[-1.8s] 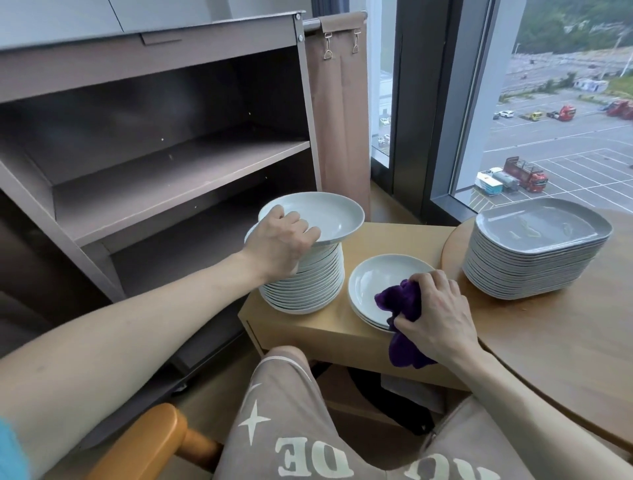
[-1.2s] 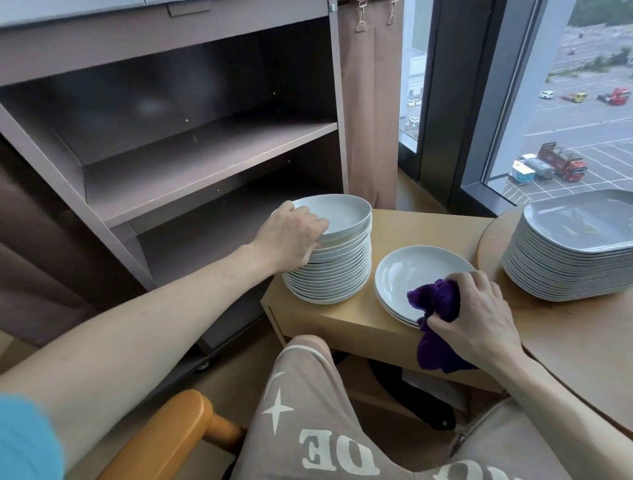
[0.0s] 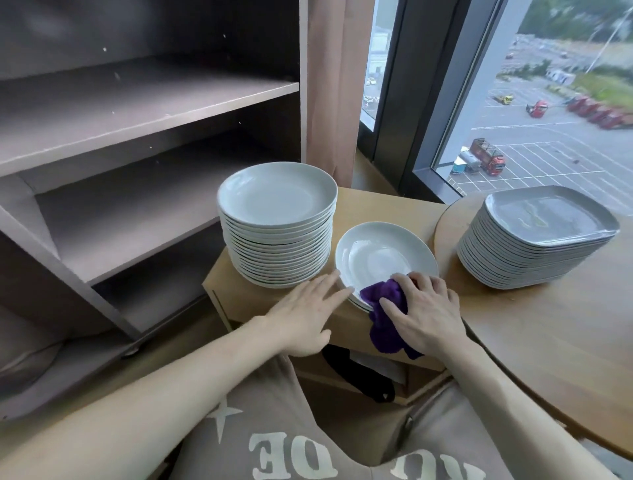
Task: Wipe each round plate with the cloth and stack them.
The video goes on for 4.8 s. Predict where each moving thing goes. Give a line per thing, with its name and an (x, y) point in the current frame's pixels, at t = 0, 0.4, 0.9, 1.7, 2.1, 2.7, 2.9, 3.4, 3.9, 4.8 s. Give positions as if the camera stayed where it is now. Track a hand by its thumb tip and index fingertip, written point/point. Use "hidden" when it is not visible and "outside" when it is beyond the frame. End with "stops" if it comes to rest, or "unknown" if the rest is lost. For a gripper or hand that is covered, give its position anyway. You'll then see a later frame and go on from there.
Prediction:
purple cloth: (388, 315) (390, 317) (371, 291) (400, 288) (375, 310) (371, 295) (375, 287) (390, 272) (390, 310) (370, 273)
left hand: (330, 326)/(355, 281) (337, 311)/(356, 278) (333, 308)/(348, 279) (333, 313)/(348, 278) (338, 313)/(349, 278) (339, 312)/(348, 272) (340, 314)/(350, 270) (339, 312)/(351, 273) (341, 310)/(351, 277) (344, 309)/(352, 270)
right hand: (384, 295)/(391, 278) (377, 293)/(381, 281) (344, 268)/(366, 255) (387, 271)/(400, 257) (374, 294)/(365, 266) (353, 273)/(356, 258) (353, 259)/(360, 246) (385, 249)/(388, 239) (384, 289)/(385, 283) (356, 252)/(365, 235)

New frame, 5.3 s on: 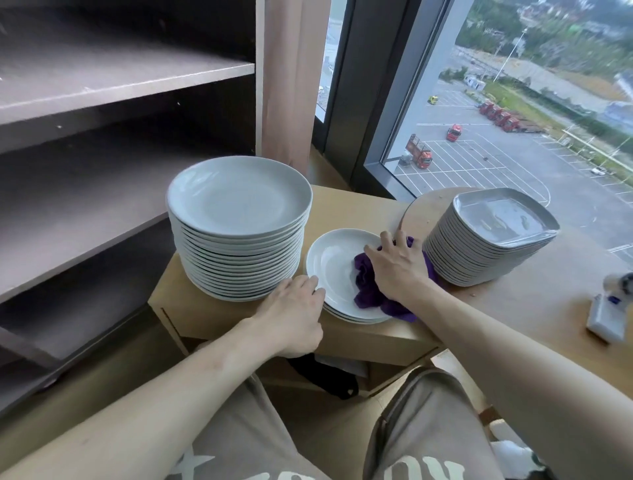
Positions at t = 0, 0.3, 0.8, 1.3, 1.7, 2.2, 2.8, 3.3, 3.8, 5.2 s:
purple cloth: (384, 283) (377, 309) (351, 301) (353, 270) (367, 270) (365, 306) (350, 284) (355, 278) (358, 307) (399, 316)
left hand: (320, 317)/(323, 290) (320, 318)/(321, 295) (320, 311)/(320, 299) (314, 314)/(323, 275) (314, 309)/(323, 277) (316, 315)/(321, 289) (320, 313)/(323, 290) (315, 312)/(320, 292) (309, 317)/(322, 286) (314, 298)/(324, 308)
right hand: (383, 266)/(371, 249) (377, 294)/(367, 278) (329, 279)/(336, 262) (333, 242)/(341, 232) (361, 248)/(360, 240) (360, 294)/(360, 279) (326, 263)/(335, 248) (354, 262)/(361, 253) (352, 301)/(359, 282) (401, 309)/(407, 279)

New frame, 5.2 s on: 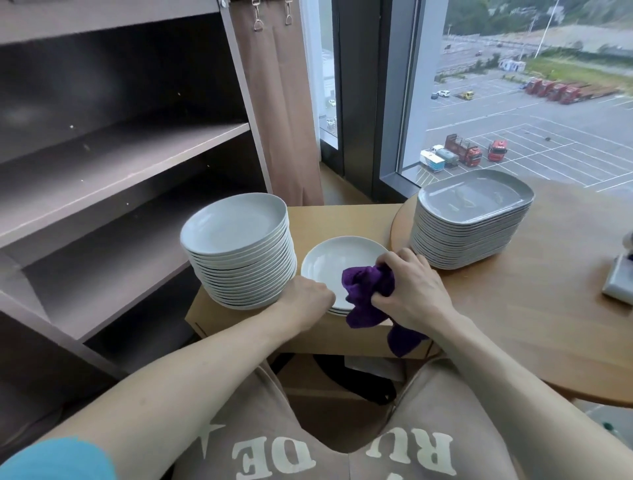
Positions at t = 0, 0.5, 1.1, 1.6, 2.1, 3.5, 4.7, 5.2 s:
purple cloth: (372, 300) (359, 311) (354, 307) (344, 315) (347, 313) (348, 321) (350, 297) (342, 263)
round white plate: (347, 271) (345, 264) (341, 245) (319, 188) (243, 196) (226, 221) stops
left hand: (306, 298)/(315, 305) (281, 297)/(297, 296) (294, 248)/(302, 261) (302, 185)/(298, 203) (221, 213)/(230, 216) (247, 255)/(229, 247) (310, 309)/(313, 295) (310, 314)/(316, 294)
right hand: (371, 294)/(376, 268) (358, 303)/(361, 279) (357, 305)/(361, 280) (346, 314)/(348, 286) (348, 312)/(352, 286) (349, 317)/(351, 293) (323, 294)/(333, 280) (323, 266)/(333, 251)

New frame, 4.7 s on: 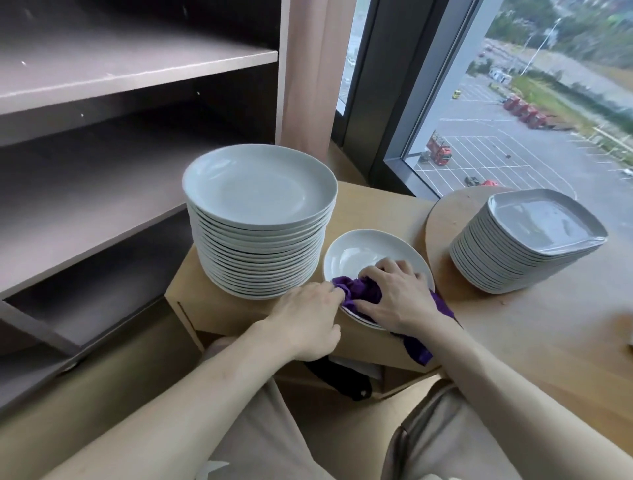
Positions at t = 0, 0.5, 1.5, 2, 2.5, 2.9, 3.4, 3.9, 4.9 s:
purple cloth: (381, 305) (369, 259) (385, 320) (370, 275) (377, 265) (380, 299) (365, 306) (367, 277) (392, 325)
left hand: (344, 319)/(346, 299) (340, 323)/(346, 297) (342, 333)/(345, 299) (343, 321)/(342, 297) (340, 314)/(342, 302) (339, 323)/(334, 314) (345, 315)/(333, 308) (345, 317)/(334, 312) (346, 315)/(332, 306)
right hand: (351, 297)/(358, 278) (347, 259)/(359, 242) (362, 305)/(363, 298) (337, 269)/(347, 258) (356, 256)/(363, 251) (371, 286)/(373, 276) (340, 289)/(342, 279) (346, 257)/(352, 249) (363, 307)/(367, 299)

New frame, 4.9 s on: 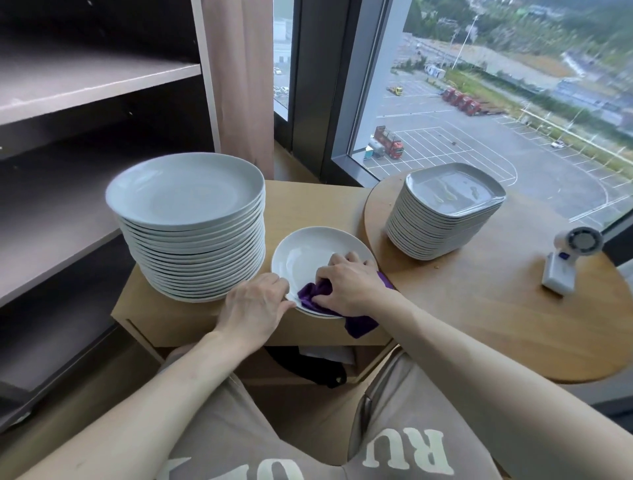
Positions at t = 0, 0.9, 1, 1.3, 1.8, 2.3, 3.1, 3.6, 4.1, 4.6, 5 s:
purple cloth: (341, 304) (322, 260) (326, 266) (325, 281) (324, 310) (346, 303) (365, 297) (365, 295) (359, 281) (373, 272) (357, 291)
round white plate: (324, 270) (324, 270) (324, 270) (324, 270) (324, 270) (324, 270) (328, 270) (327, 262) (318, 232) (311, 189) (254, 145)
left hand: (295, 301)/(281, 295) (299, 295)/(284, 292) (298, 296)/(284, 291) (299, 297)/(285, 292) (298, 297)/(286, 289) (290, 314)/(291, 304) (290, 298)/(292, 304) (294, 286)/(291, 285) (264, 236)/(280, 258) (262, 197)/(267, 216) (236, 175)/(230, 187)
right hand: (311, 292)/(316, 285) (301, 249)/(314, 241) (305, 254)/(320, 244) (315, 289)/(319, 247) (310, 302)/(313, 292) (346, 306)/(339, 272) (363, 296)/(354, 269) (362, 295)/(355, 269) (357, 285)/(360, 257) (370, 267)/(376, 236) (359, 286)/(358, 252)

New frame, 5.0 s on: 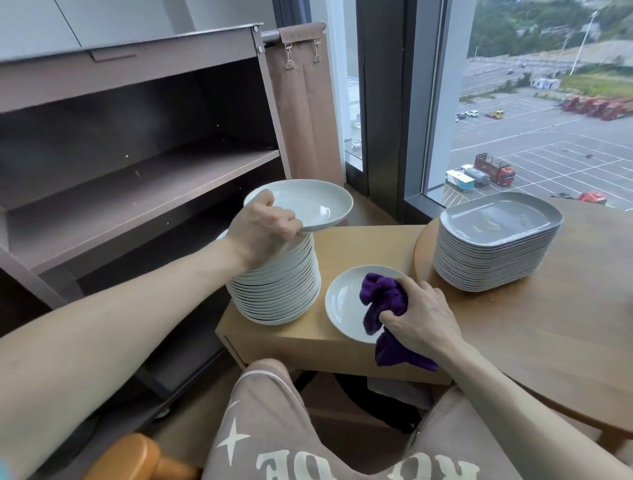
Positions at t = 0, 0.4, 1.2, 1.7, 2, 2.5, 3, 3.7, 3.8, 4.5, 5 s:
purple cloth: (388, 317) (388, 320) (385, 327) (378, 334) (380, 342) (364, 334) (367, 303) (365, 339) (360, 340) (368, 304) (375, 332)
round white plate: (300, 205) (266, 229) (262, 235) stops
round white plate: (370, 303) (370, 303) (370, 303) (370, 303) (362, 299) (350, 297) (347, 294) (354, 299) (353, 300) (359, 303) (353, 301)
left hand: (282, 227)/(276, 236) (262, 256)/(244, 257) (272, 253)/(262, 262) (284, 285)/(280, 265) (331, 340)/(338, 311) (333, 341)/(334, 321) (335, 337)/(334, 315) (349, 337)/(338, 303) (345, 338)/(336, 293) (349, 336)/(338, 314) (350, 336)/(329, 297)
right hand: (387, 312)/(390, 282) (386, 315)/(389, 289) (385, 327)/(387, 299) (376, 340)/(380, 310) (376, 345)/(378, 317) (353, 329)/(357, 311) (354, 291)/(359, 278) (353, 318)/(359, 312) (343, 316)/(351, 312) (358, 293)/(347, 272) (366, 320)/(358, 299)

